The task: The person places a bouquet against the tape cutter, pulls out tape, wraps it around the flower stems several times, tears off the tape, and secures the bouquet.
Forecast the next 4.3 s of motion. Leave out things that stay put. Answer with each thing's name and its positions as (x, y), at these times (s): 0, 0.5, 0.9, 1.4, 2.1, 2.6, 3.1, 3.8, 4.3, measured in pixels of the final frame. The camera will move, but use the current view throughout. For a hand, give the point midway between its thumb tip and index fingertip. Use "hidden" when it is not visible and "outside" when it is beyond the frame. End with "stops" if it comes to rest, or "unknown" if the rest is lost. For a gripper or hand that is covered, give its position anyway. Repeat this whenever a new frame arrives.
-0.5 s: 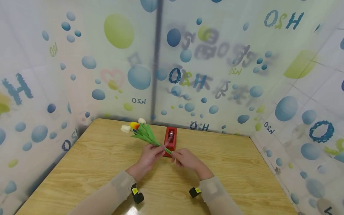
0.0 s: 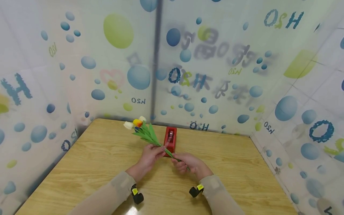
bouquet of artificial tulips: (150, 136) (148, 137) (148, 138) (149, 138) (148, 139) (149, 142) (150, 145) stops
right hand: (171, 158) (172, 159) (170, 159) (172, 157) (172, 157) (171, 160) (169, 152) (164, 150) (165, 152)

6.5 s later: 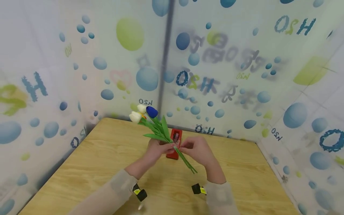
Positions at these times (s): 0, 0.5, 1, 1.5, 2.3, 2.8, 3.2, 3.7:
bouquet of artificial tulips: (160, 131) (169, 125) (186, 115) (180, 114) (181, 114) (189, 116) (186, 116) (174, 118)
left hand: (170, 141) (170, 139) (178, 154) (177, 156) (178, 157) (179, 159) (180, 159) (163, 157)
right hand: (176, 149) (173, 150) (178, 143) (179, 141) (177, 139) (176, 141) (177, 138) (181, 141)

